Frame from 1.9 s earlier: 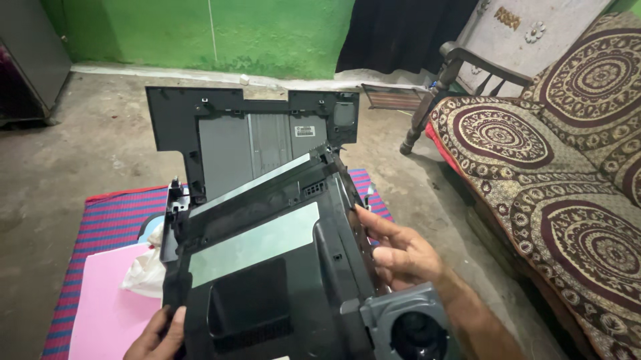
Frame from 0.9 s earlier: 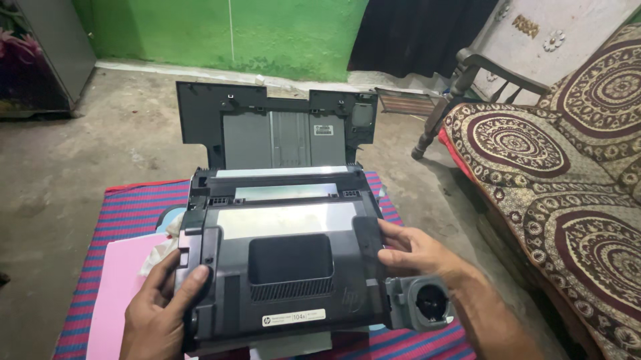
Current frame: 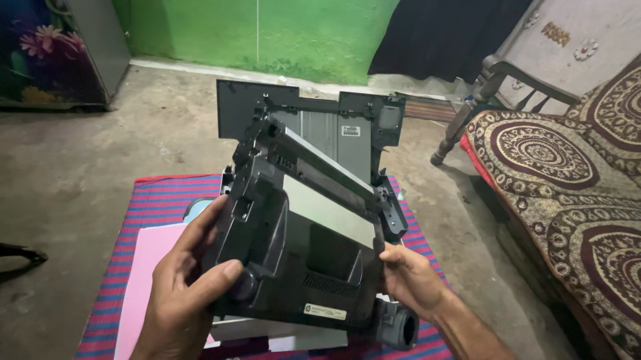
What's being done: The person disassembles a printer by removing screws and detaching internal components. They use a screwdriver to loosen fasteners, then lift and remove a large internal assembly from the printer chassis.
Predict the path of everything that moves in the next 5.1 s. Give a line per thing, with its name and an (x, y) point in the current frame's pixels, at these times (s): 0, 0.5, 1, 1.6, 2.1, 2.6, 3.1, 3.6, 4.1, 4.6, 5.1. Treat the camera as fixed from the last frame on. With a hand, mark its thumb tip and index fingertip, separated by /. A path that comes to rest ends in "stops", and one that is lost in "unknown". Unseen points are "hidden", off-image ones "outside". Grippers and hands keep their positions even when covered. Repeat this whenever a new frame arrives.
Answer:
black printer drum cartridge assembly: (303, 235) (300, 228) (317, 230) (313, 234) (324, 233) (315, 230) (317, 231) (317, 235) (312, 225) (310, 222) (289, 220)
left hand: (232, 267)/(227, 203) (261, 268)/(253, 189) (294, 259)/(307, 183) (297, 271)/(298, 189) (319, 267)/(318, 189) (318, 259)/(306, 190) (336, 294)/(301, 206) (343, 310)/(280, 233) (330, 285)/(269, 219) (326, 277)/(267, 221) (311, 271)/(236, 218)
right hand: (384, 252)/(353, 244) (370, 246)/(333, 252) (351, 274)/(317, 263) (338, 285)/(310, 270) (325, 283)/(308, 270) (341, 256)/(313, 260) (343, 289)/(321, 252) (335, 265)/(314, 245) (339, 255)/(311, 255) (341, 253)/(313, 254) (326, 262)/(311, 257)

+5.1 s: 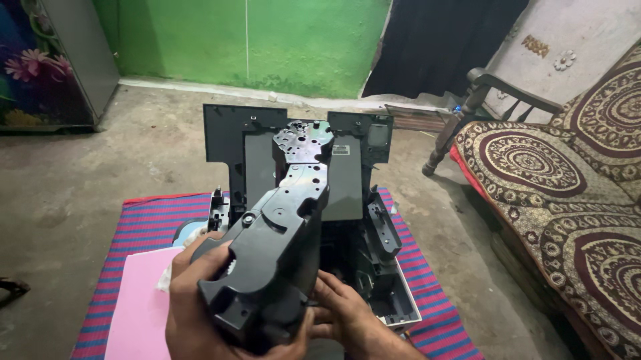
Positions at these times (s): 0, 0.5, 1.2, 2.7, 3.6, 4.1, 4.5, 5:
black printer drum cartridge assembly: (275, 243) (217, 249) (104, 254) (62, 264) (86, 265) (112, 285) (129, 303) (136, 306)
left hand: (300, 294)/(221, 244) (292, 332)/(235, 273) (81, 311)/(50, 285) (129, 303)/outside (145, 289)/(35, 271) (145, 265)/(59, 257) (163, 250)/(98, 235) (171, 238)/(119, 229)
right hand: (318, 280)/(303, 275) (306, 294)/(303, 280) (306, 292)/(300, 283) (290, 299)/(290, 265) (290, 313)/(287, 276) (287, 316)/(283, 278) (284, 314)/(281, 280) (284, 313)/(284, 284)

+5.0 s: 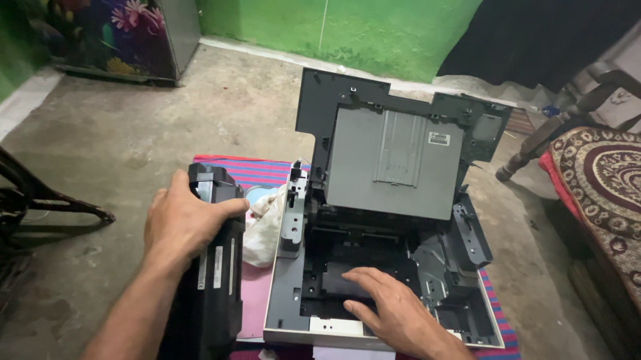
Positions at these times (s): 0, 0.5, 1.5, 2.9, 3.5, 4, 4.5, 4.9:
black printer drum cartridge assembly: (208, 268) (227, 259) (244, 251) (243, 258) (249, 253) (236, 246) stops
left hand: (248, 207)/(198, 187) (265, 206)/(219, 177) (282, 202)/(239, 175) (272, 220)/(256, 222) (294, 235)/(231, 189) (310, 235)/(267, 181) (352, 260)/(344, 239) (342, 245)/(333, 229)
right hand: (348, 305)/(348, 274) (347, 303)/(348, 275) (344, 310)/(343, 278) (347, 311)/(345, 283) (370, 292)/(368, 256) (369, 294)/(369, 259) (374, 310)/(368, 264) (377, 319)/(368, 263)

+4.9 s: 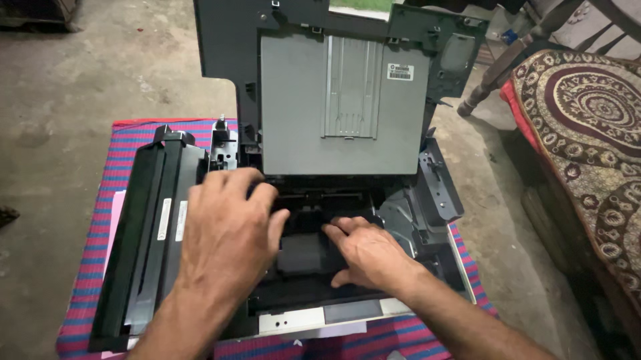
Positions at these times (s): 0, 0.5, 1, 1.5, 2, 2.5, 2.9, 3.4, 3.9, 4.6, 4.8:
left hand: (286, 217)/(272, 199) (265, 223)/(244, 191) (260, 223)/(243, 192) (258, 222)/(242, 189) (258, 219)/(241, 190) (264, 213)/(247, 186) (259, 205)/(245, 182) (258, 199)/(243, 176) stops
right hand: (339, 284)/(326, 225) (339, 281)/(324, 223) (339, 287)/(322, 220) (339, 284)/(321, 222) (338, 286)/(326, 223) (340, 275)/(326, 224) (312, 273)/(309, 244) (261, 302)/(273, 300) (256, 309)/(256, 295) (264, 309)/(261, 295) (266, 307)/(267, 293)

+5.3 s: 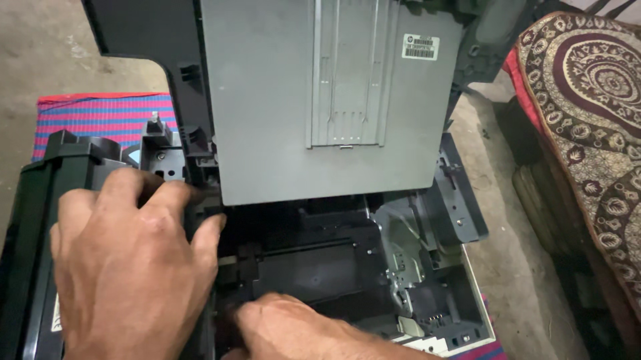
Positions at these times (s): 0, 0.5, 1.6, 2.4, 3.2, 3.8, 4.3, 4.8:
left hand: (209, 227)/(183, 197) (209, 225)/(185, 197) (271, 246)/(258, 225) (278, 318)/(259, 255) (279, 316)/(262, 255) (276, 315)/(260, 258) (280, 316)/(264, 259) (279, 323)/(263, 263)
right hand: (230, 358)/(236, 337) (224, 350)/(236, 345) (328, 312)/(320, 228) (327, 311)/(311, 232) (304, 247)/(325, 215) (349, 196)/(339, 189) (339, 192)/(333, 186) (342, 183)/(330, 184)

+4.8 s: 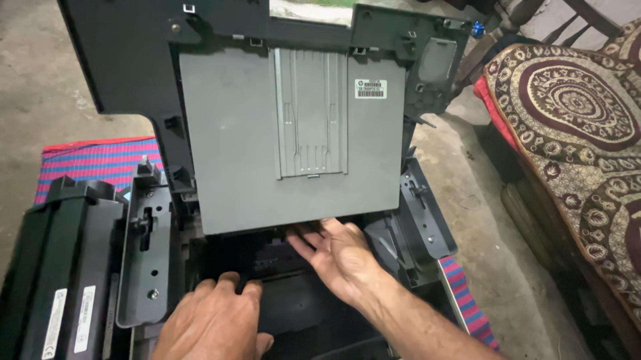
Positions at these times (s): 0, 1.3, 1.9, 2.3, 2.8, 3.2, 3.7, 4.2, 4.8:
left hand: (262, 348)/(247, 289) (261, 350)/(246, 297) (259, 348)/(246, 293) (259, 348)/(245, 290) (260, 349)/(246, 297) (257, 346)/(251, 300) (258, 339)/(251, 302) (252, 334)/(249, 303) (257, 338)/(250, 303)
right hand: (319, 209)/(309, 210) (312, 207)/(300, 210) (311, 209)/(298, 214) (310, 211)/(299, 213) (283, 220)/(280, 236) (235, 236)/(246, 224) (219, 228)/(235, 218) (217, 234)/(237, 217) (216, 232)/(239, 227)

